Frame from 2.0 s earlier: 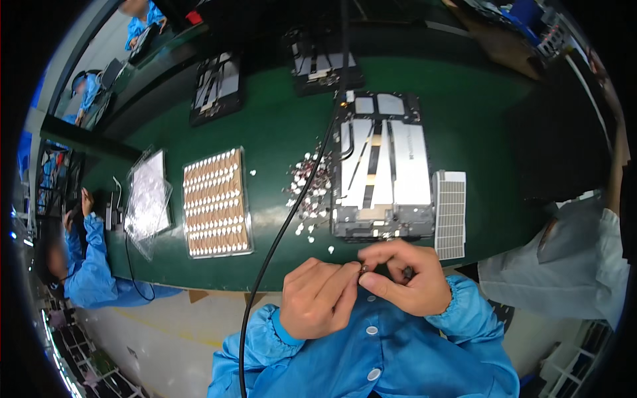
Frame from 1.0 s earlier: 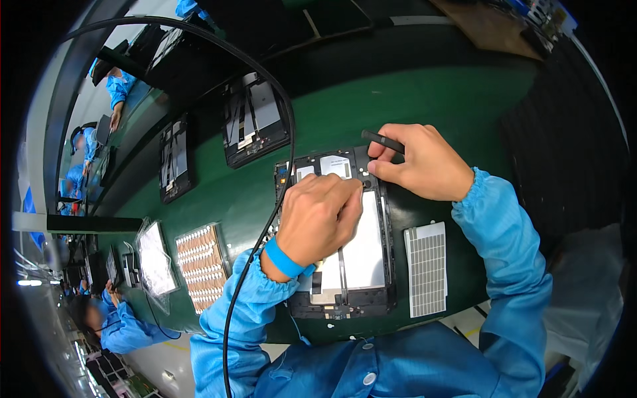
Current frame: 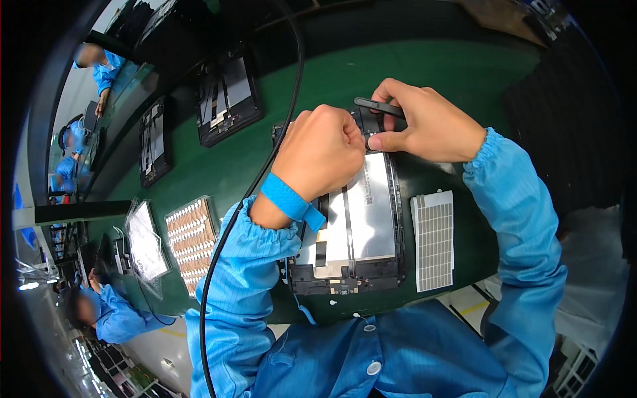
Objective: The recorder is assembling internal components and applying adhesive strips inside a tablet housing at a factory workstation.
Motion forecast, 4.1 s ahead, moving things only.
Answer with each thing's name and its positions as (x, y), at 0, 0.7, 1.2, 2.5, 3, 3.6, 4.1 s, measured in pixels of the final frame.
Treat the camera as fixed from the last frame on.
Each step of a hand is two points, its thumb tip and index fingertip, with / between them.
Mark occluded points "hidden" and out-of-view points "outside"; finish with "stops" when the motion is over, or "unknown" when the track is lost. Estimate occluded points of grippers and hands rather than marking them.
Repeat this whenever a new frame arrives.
open tablet housing: (343, 204) (341, 196) (419, 40) (364, 32) stops
black tweezers: (380, 106) (412, 230) (486, 45) (471, 183) (483, 196) (362, 109) (362, 109)
left hand: (350, 142)/(349, 148) (320, 257)/(290, 221) (351, 287)/(334, 246) (469, 268)/(455, 226) (471, 265)/(457, 224) (341, 237)/(326, 211) (350, 207)/(333, 182)
right hand: (374, 145)/(384, 111) (385, 233)/(400, 201) (458, 46)/(457, 41) (445, 194)/(449, 180) (452, 198)/(453, 190) (330, 120)/(346, 120) (329, 124)/(343, 121)

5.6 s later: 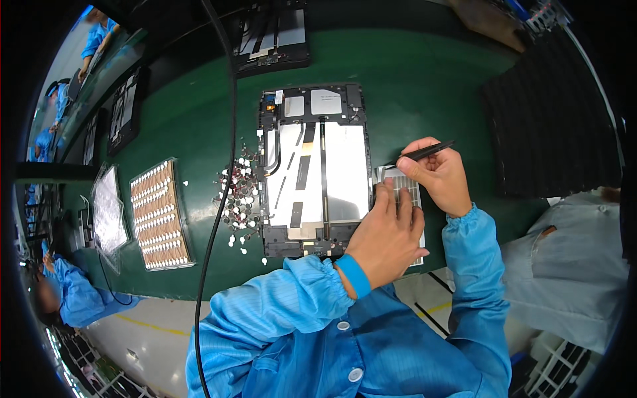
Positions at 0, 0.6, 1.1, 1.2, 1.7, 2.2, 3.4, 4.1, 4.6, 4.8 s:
black tweezers: (422, 153) (390, 74) (377, 73) (378, 73) (372, 78) (485, 136) (294, 258) (282, 285) (272, 304) (262, 296)
small wired coin motor: hidden hidden hidden hidden hidden hidden (249, 245) (263, 274) (245, 268) (243, 270)
left hand: (423, 249)/(410, 207) (378, 219)/(373, 181) (342, 166)/(336, 137) (343, 164)/(338, 135) (358, 161)/(343, 126) (318, 155)/(305, 104) (242, 247)/(251, 242) (261, 283)/(256, 274) (249, 280)/(247, 270) (245, 283)/(242, 274)
right hand: (400, 164)/(404, 154) (358, 74)/(362, 84) (349, 77)/(353, 86) (347, 78)/(353, 88) (346, 88)/(353, 88) (454, 133)/(442, 129) (271, 265)/(273, 248) (284, 278)/(264, 270) (254, 279)/(246, 269) (253, 280)/(247, 269)

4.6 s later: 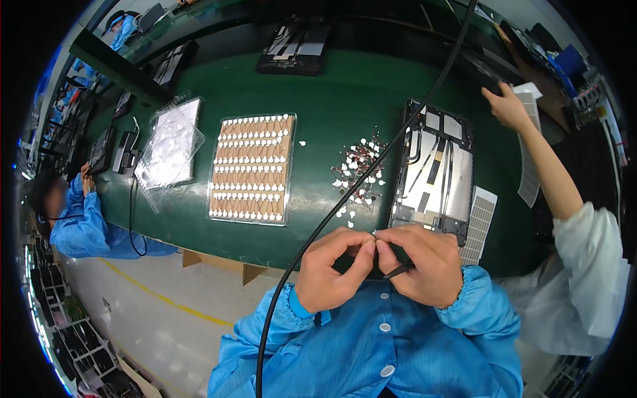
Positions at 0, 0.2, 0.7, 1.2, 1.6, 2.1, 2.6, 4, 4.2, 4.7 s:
open tablet housing: (434, 171) (434, 171) (434, 171) (434, 171) (434, 171) (434, 171) (434, 171) (493, 134) (489, 85) (524, 96)
black tweezers: (398, 271) (381, 265) (444, 229) (478, 132) (469, 126) (472, 131) (471, 132) (523, 169) (510, 110) (507, 124)
small wired coin motor: (374, 235) (368, 238) (404, 236) (456, 142) (458, 140) (462, 150) (455, 148) hidden hidden hidden
left hand: (369, 248)/(370, 239) (361, 251)/(364, 241) (396, 241)/(402, 235) (445, 151)/(446, 148) (451, 143)/(449, 141) (456, 151)/(455, 148) (450, 146)/(444, 144) (456, 198)/(437, 156) (426, 215)/(420, 181) (431, 273)/(442, 260)
right hand: (381, 247)/(385, 234) (372, 249)/(379, 236) (413, 230)/(407, 225) (467, 136)/(473, 137) (459, 142)/(466, 134) (463, 145)/(465, 132) (457, 148)/(465, 133) (499, 163)/(493, 152) (498, 104)/(498, 102) (503, 119)/(500, 119)

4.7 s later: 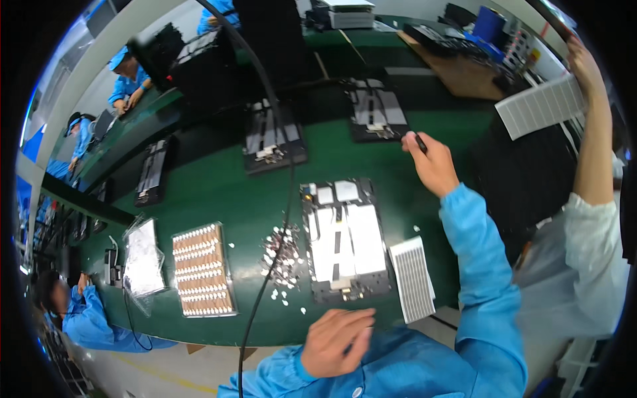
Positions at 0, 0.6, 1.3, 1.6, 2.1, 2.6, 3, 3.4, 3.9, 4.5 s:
black tweezers: (420, 143) (443, 246) (470, 281) (473, 288) (473, 293) (460, 250) (444, 242) (462, 229) (456, 231) (456, 229)
sheet of grey adhesive strips: (412, 280) (408, 269) (428, 300) (421, 310) (429, 312) (421, 283) (415, 275) stops
left hand: (365, 328)/(369, 315) (416, 301)/(419, 282) (424, 287)/(423, 255) (416, 286)/(415, 268) (431, 287)/(426, 279) (418, 249)/(410, 244) (416, 277)/(423, 254) stops
right hand: (413, 141)/(412, 141) (429, 251)/(430, 229) (438, 284)/(442, 252) (437, 297)/(448, 264) (438, 292)/(439, 284) (433, 254)/(434, 254) (436, 243)/(440, 241) (467, 215)/(452, 226) (448, 235)/(449, 228) (444, 235)/(445, 228)

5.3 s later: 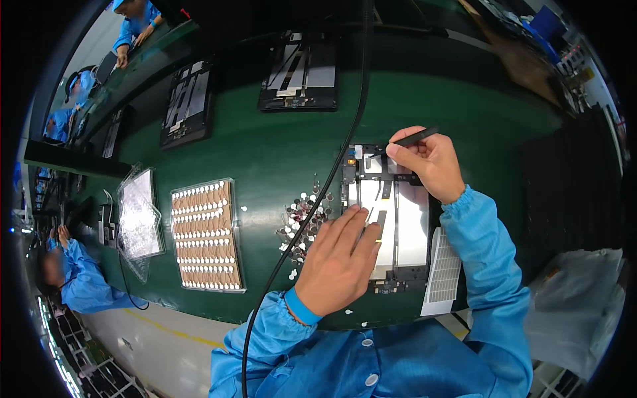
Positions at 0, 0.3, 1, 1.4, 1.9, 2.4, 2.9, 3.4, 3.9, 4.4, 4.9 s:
black tweezers: (408, 140) (406, 141) (398, 145) (490, 150) (494, 224) (489, 222) (461, 143) (440, 143) (439, 143) (494, 130) (411, 245)
left hand: (373, 248)/(374, 225) (372, 239)/(373, 216) (395, 206)/(379, 179) (401, 202)/(385, 172) (456, 279)/(458, 254) (456, 279)/(458, 255) (437, 265)/(441, 240) (406, 220)/(407, 198) (411, 209)/(411, 185) (426, 210)/(414, 174) (306, 282)/(305, 276)
right hand: (390, 150)/(391, 142) (388, 150)/(388, 143) (384, 156)/(386, 145) (474, 159)/(472, 143) (487, 227)/(488, 216) (480, 224)/(481, 214) (449, 150)/(447, 144) (428, 147)/(426, 143) (426, 149)/(424, 145) (483, 129)/(476, 120) (392, 257)/(390, 245)

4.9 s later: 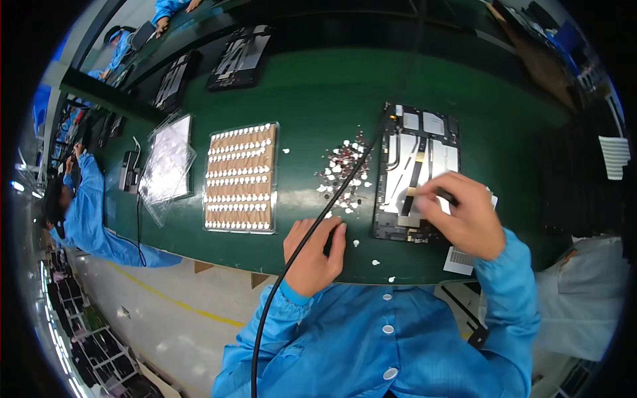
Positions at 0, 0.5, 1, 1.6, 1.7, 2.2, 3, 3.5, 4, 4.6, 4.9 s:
black tweezers: (445, 196) (360, 197) (377, 206) (375, 249) (373, 246) (365, 227) (491, 172) (455, 121) (459, 121) (447, 111) (446, 112)
small wired coin motor: hidden hidden (336, 215) (353, 219) (354, 218) (336, 220) (449, 176) (445, 144) (443, 143) stops
left hand: (339, 228)/(338, 222) (328, 234)/(327, 229) (341, 224)/(334, 209) (348, 227)/(351, 219) (348, 228)/(351, 219) (331, 230)/(334, 224) (432, 184)/(435, 180) (438, 144)/(432, 144) stops
right hand: (428, 205)/(426, 194) (364, 205)/(361, 192) (378, 213)/(378, 199) (363, 234)/(362, 223) (362, 233)/(361, 221) (365, 228)/(367, 219) (463, 167)/(466, 162) (448, 137)/(455, 133) (443, 144)/(456, 137) (444, 144)/(454, 129) (442, 142)/(451, 128)

